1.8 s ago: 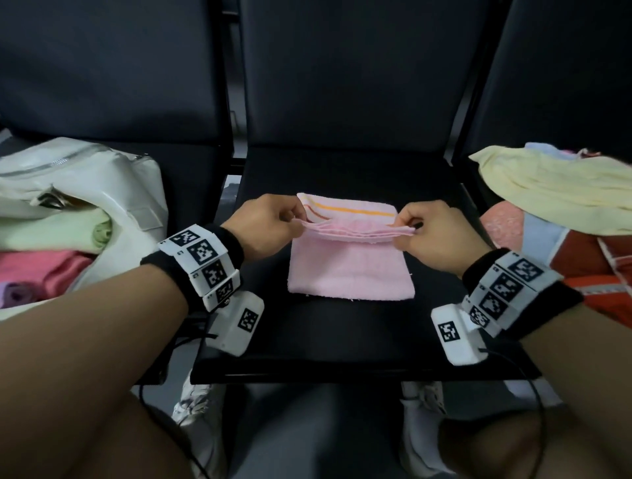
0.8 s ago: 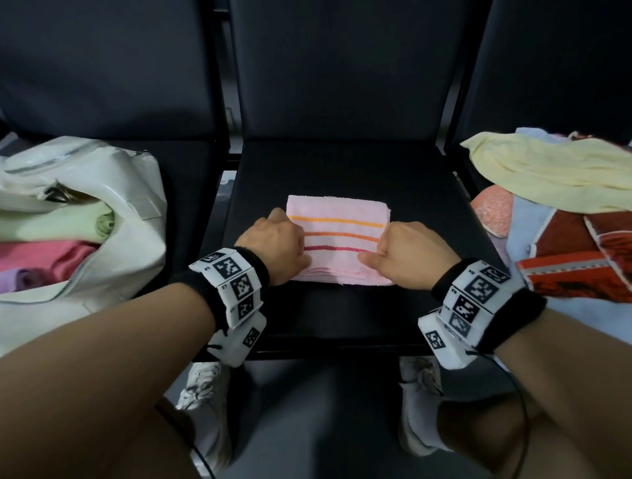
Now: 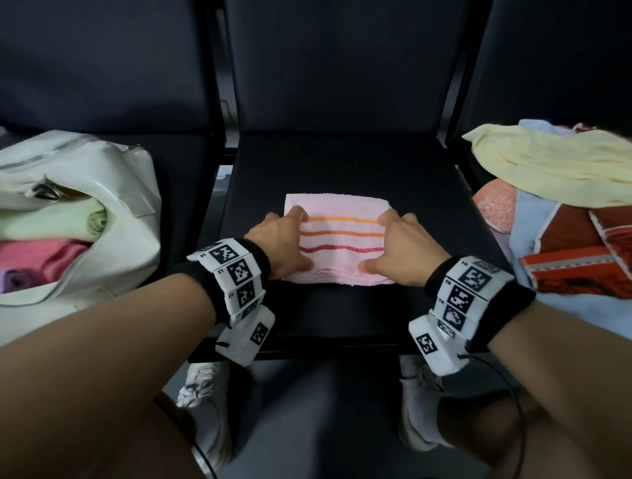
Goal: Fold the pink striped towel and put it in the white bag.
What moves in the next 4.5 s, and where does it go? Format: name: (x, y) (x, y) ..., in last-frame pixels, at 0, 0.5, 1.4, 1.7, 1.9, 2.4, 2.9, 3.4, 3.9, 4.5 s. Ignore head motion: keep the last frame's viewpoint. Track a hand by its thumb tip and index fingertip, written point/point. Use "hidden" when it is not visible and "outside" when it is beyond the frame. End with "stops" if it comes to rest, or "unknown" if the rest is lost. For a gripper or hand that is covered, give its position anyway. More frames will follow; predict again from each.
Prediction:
pink striped towel: (338, 238) (339, 241) (336, 217) (337, 224) (337, 233) (338, 251) (343, 258) (331, 258) (333, 255) (320, 240)
left hand: (313, 266)/(304, 219) (310, 259)/(302, 221) (284, 222)/(294, 211) (296, 210)/(280, 222) (286, 204)/(277, 228) (282, 220)/(278, 235) (338, 236)/(322, 236) (317, 227)/(318, 232) (331, 276)/(325, 233) (299, 239)/(305, 227)
right hand: (361, 267)/(381, 220) (370, 263)/(390, 222) (375, 238)/(371, 216) (376, 222)/(379, 229) (377, 214)/(385, 236) (388, 230)/(395, 251) (359, 237)/(359, 212) (342, 284)/(335, 230) (355, 277)/(337, 227) (333, 245)/(335, 236)

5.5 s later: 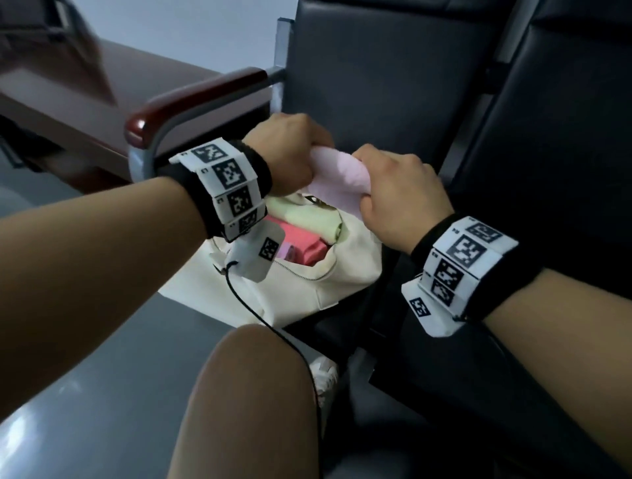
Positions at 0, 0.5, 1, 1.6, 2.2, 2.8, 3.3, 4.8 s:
pink striped towel: (339, 178) (283, 104) (292, 151) (281, 194) (270, 233) (275, 227) (281, 200) (314, 193)
left hand: (298, 166)/(329, 164) (246, 90)/(279, 87) (258, 144)/(278, 141) (267, 187)/(270, 184) (255, 240)/(258, 215) (263, 235)/(262, 211) (279, 199)/(265, 192) (299, 194)/(295, 191)
right hand: (375, 192)/(361, 168) (329, 125)/(313, 94) (334, 155)/(319, 137) (299, 202)/(289, 198) (289, 271)/(271, 231) (288, 249)/(282, 223) (283, 209)/(287, 199) (326, 188)/(333, 191)

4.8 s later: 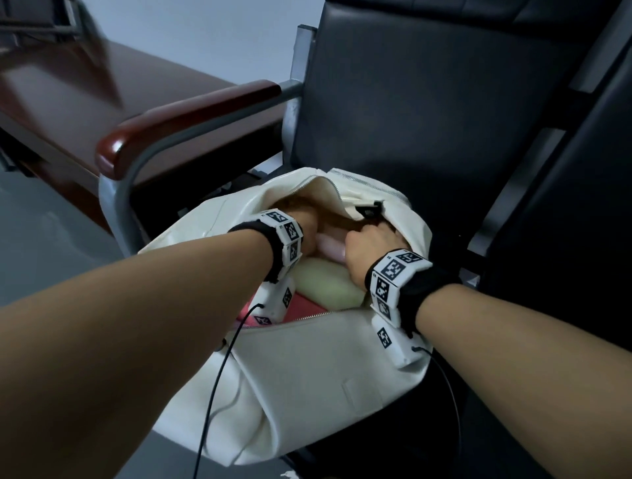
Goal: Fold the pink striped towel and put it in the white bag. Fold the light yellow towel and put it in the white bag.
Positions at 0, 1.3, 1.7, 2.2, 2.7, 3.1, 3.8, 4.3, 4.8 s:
pink striped towel: (332, 246) (339, 241) (353, 259) stops
left hand: (312, 242)/(306, 236) (329, 249)/(316, 241) (360, 221)/(347, 209) outside outside unknown
right hand: (348, 244)/(355, 244) (325, 265)/(334, 263) (375, 252)/(387, 246) outside unknown

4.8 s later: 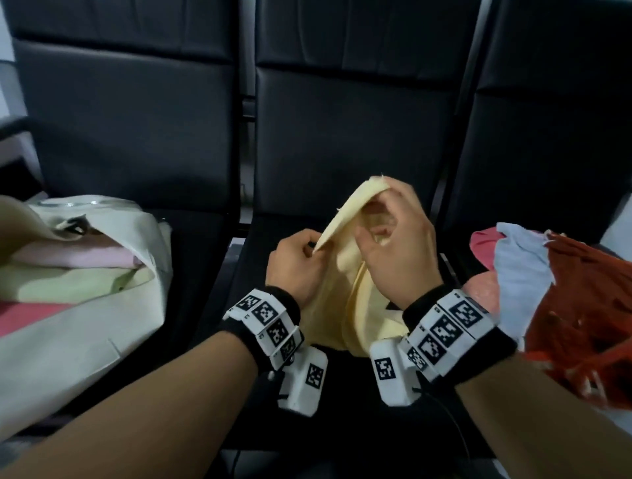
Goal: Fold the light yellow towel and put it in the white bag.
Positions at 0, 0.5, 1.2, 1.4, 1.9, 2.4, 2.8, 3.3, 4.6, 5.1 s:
light yellow towel: (348, 277) (335, 295) (331, 291) (327, 293) (344, 278) (341, 285) (342, 278) (329, 285) (331, 271) (330, 281)
left hand: (330, 239)/(334, 250) (333, 234)/(344, 243) (317, 231)/(327, 245) (322, 229)/(326, 239) (307, 231)/(308, 237) (339, 248)/(329, 242) (341, 258)/(342, 247) (337, 240)/(325, 237) (301, 214)/(297, 236) (326, 226)/(317, 242)
right hand: (357, 229)/(361, 196) (331, 252)/(336, 208) (325, 248)/(328, 216) (316, 249)/(313, 231) (360, 216)/(358, 214) (336, 227)/(337, 220) (344, 208)/(339, 226) (316, 229)/(321, 232) (343, 210)/(348, 201) (337, 218)/(341, 225)

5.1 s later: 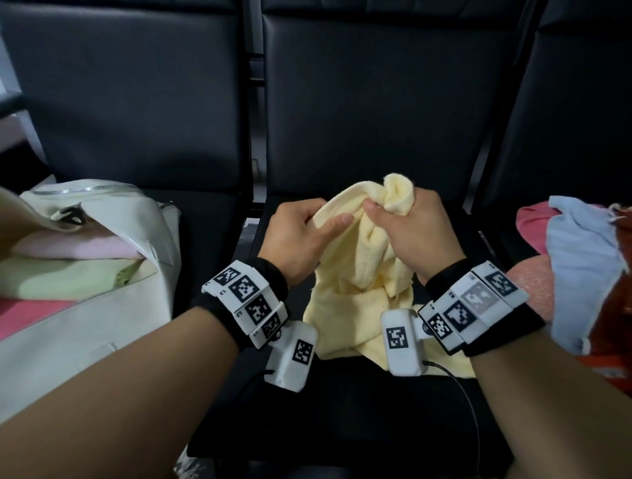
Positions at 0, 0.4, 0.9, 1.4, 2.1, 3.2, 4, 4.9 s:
light yellow towel: (357, 278) (357, 281) (355, 289) (351, 292) (351, 295) (350, 278) (362, 261) (620, 207)
left hand: (352, 211)/(341, 229) (308, 187)/(302, 225) (341, 218)/(339, 217) (332, 237)/(343, 217) (345, 221)/(339, 221) (297, 203)/(299, 212) (293, 161)/(306, 177) unknown
right hand: (364, 201)/(370, 208) (406, 187)/(404, 198) (364, 212)/(360, 203) (348, 219)/(347, 216) (346, 221)/(337, 211) (369, 190)/(370, 189) (425, 167)/(421, 172) unknown

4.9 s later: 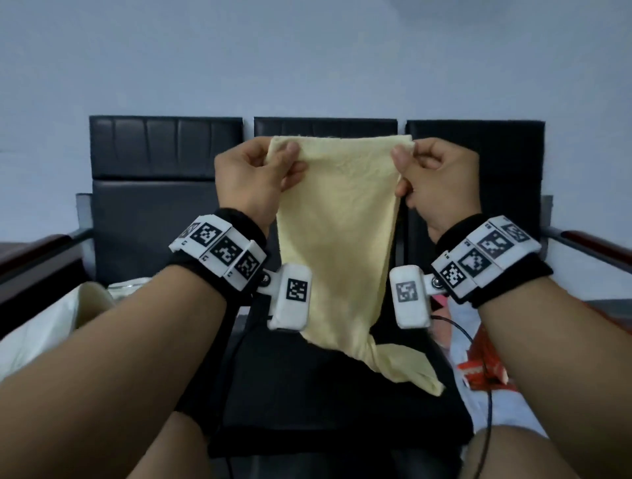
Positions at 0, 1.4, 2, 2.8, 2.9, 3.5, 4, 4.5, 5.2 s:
light yellow towel: (341, 252) (346, 244) (332, 269) (325, 279) (325, 276) (332, 281) (336, 343) (337, 382) (339, 387)
left hand: (294, 146)/(294, 151) outside (265, 45)/(268, 59) (294, 175)/(296, 179) (296, 177)/(297, 182) (305, 191)/(308, 195) (307, 262)/(310, 266) (307, 348)/(306, 358) (300, 422)/(292, 410)
right hand: (394, 149)/(398, 156) outside (413, 64)/(414, 81) (350, 182)/(349, 191) (348, 182)/(347, 194) (350, 193)/(351, 201) (363, 262)/(365, 271) (382, 370)/(384, 375) (389, 450)/(384, 449)

